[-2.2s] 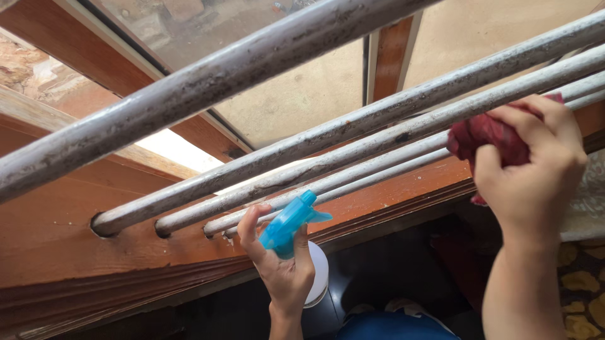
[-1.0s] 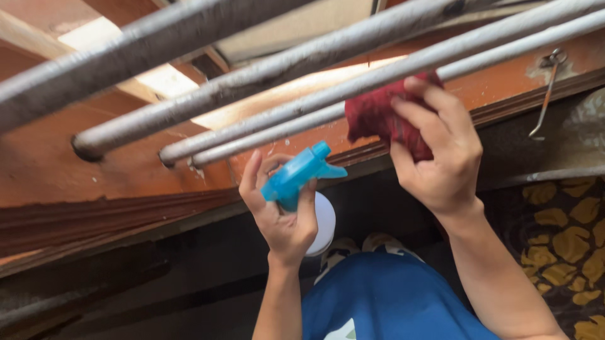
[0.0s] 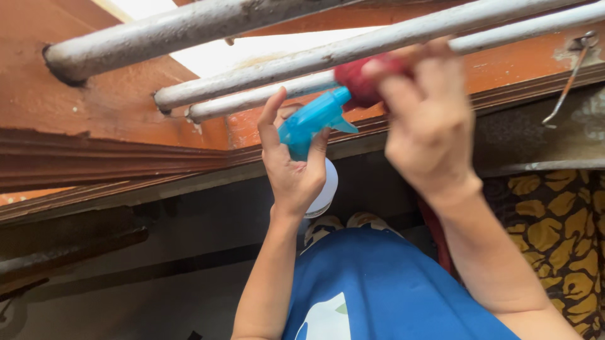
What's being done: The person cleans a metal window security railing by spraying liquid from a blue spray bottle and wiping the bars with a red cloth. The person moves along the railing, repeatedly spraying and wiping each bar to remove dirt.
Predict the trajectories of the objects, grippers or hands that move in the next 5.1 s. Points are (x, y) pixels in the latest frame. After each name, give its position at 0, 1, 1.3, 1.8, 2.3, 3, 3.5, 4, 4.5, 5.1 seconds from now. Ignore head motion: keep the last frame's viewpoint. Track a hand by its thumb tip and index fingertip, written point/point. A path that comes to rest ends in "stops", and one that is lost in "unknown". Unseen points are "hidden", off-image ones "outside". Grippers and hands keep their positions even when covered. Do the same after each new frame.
blue and white spray bottle: (308, 142) (299, 145) (272, 165) (215, 194) (248, 164) (339, 94) outside outside outside outside
red cloth: (373, 77) (396, 83) (317, 88) (237, 119) (353, 75) outside hidden hidden hidden hidden
left hand: (328, 128)/(284, 96) (319, 132)/(275, 107) (293, 148)/(221, 139) (231, 175)/(151, 194) (266, 150)/(190, 146) (368, 95)/(214, 41) unknown
right hand: (403, 95)/(381, 72) (424, 94)/(394, 67) (354, 104)/(321, 84) (258, 137)/(224, 133) (383, 78)/(354, 55) outside unknown

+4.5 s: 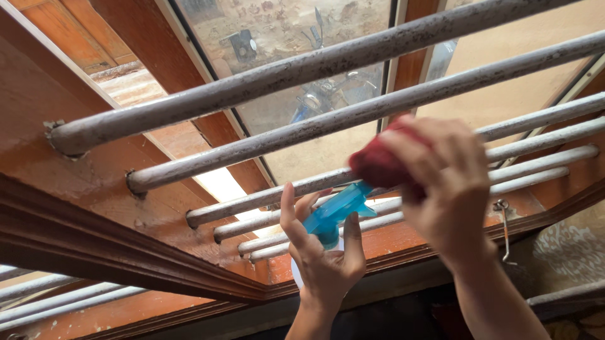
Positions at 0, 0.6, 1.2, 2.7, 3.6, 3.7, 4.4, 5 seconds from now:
red cloth: (389, 161) (404, 167) (399, 154) (375, 164) (373, 160) (400, 161) (369, 156) (408, 158)
left hand: (355, 215)/(288, 187) (357, 217)/(293, 176) (355, 211)/(288, 173) (351, 208)/(289, 171) (354, 211)/(295, 173) (352, 209)/(293, 172) (355, 212)/(297, 174) (359, 215)/(300, 177)
right hand: (394, 164)/(392, 134) (414, 177)/(410, 147) (408, 162)/(405, 129) (387, 181)/(372, 158) (380, 179)/(367, 151) (401, 174)/(393, 143) (394, 173)/(379, 134) (428, 171)/(408, 145)

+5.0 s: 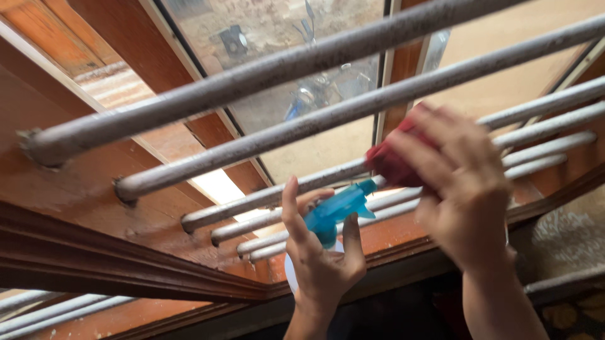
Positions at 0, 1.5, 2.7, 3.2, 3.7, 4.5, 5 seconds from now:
blue and white spray bottle: (327, 223) (268, 312) (274, 302) (338, 281) (335, 280) (280, 301) (280, 301)
red cloth: (402, 154) (294, 259) (343, 235) (477, 197) (420, 216) (338, 242) (336, 241)
left hand: (354, 214)/(290, 178) (278, 297)/(221, 307) (289, 290)/(243, 288) (356, 272)/(311, 254) (352, 272)/(306, 253) (291, 287)/(244, 280) (295, 289)/(247, 280)
right hand: (424, 167)/(401, 140) (312, 271)/(284, 264) (366, 241)/(336, 232) (468, 206)/(457, 186) unknown

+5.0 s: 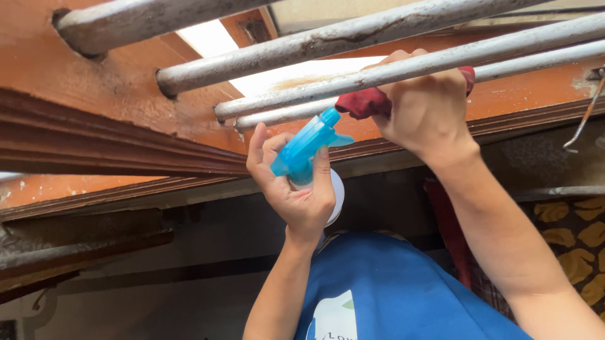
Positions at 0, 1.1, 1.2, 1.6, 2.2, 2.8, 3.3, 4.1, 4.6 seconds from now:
blue and white spray bottle: (306, 161) (326, 154) (332, 152) (389, 147) (451, 146) (452, 143) (411, 149) (273, 167) (240, 178)
red cloth: (383, 99) (384, 102) (401, 98) (534, 67) outside (558, 76) (488, 81) (317, 97) (276, 111)
left hand: (326, 149)/(263, 127) (350, 142)/(290, 111) (357, 141)/(299, 107) (411, 142)/(364, 94) (471, 138)/(440, 84) (474, 133)/(439, 88) (431, 138)/(386, 97) (288, 157)/(227, 151) (254, 168)/(179, 172)
right hand: (378, 103)/(381, 86) (389, 100)/(384, 87) (408, 93)/(405, 87) (553, 68)/(555, 63) outside (550, 66)/(570, 44) (467, 86)/(471, 64) (300, 123)/(276, 112) (279, 123)/(250, 96)

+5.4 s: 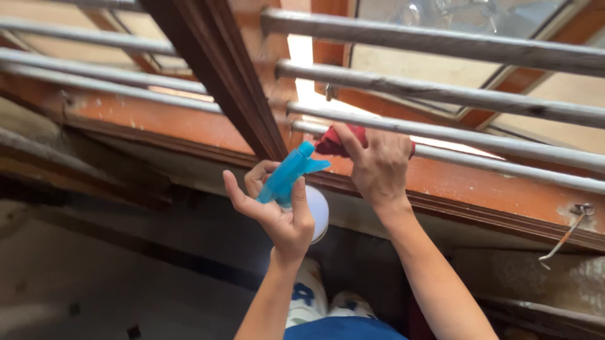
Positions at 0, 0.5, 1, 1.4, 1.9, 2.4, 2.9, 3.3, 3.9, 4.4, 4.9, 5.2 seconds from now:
blue and white spray bottle: (291, 187) (174, 232) outside outside hidden hidden hidden outside outside outside outside outside
red cloth: (345, 141) (371, 143) (312, 140) outside outside outside outside outside outside outside outside outside
left hand: (298, 174)/(222, 167) (216, 224)/(110, 228) outside outside unknown
right hand: (355, 134)/(337, 115) (388, 148)/(374, 132) (326, 154)/(306, 120) (7, 131)/(5, 27) outside outside outside outside outside outside outside outside

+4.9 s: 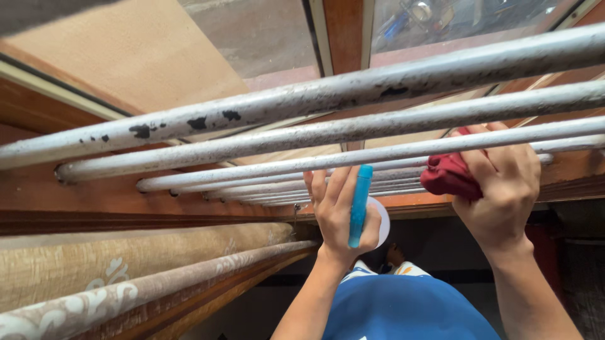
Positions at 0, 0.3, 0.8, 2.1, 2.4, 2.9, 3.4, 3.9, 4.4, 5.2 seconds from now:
blue and white spray bottle: (363, 212) (381, 211) (420, 208) (393, 209) (375, 206) (376, 207) (392, 241) (412, 218) (461, 232) (492, 208)
red cloth: (454, 174) (423, 194) (489, 188) (427, 191) (455, 168) (450, 165) (416, 166) (410, 163) (426, 171) (438, 172)
left hand: (369, 207)/(363, 165) (386, 209)/(386, 165) (421, 206)/(426, 162) (397, 208)/(395, 163) (377, 202)/(376, 157) (379, 206)/(381, 158) (398, 250)/(421, 207) (423, 225)/(420, 176) (459, 281)/(449, 179) (411, 179)/(421, 149)
right hand: (442, 167)/(445, 144) (434, 197)/(432, 167) (468, 182)/(495, 165) (439, 188)/(444, 160) (452, 160)/(463, 132) (447, 155)/(458, 127) (420, 191)/(448, 138) (377, 226)/(416, 184) (427, 222)/(470, 188) (464, 197)/(499, 164)

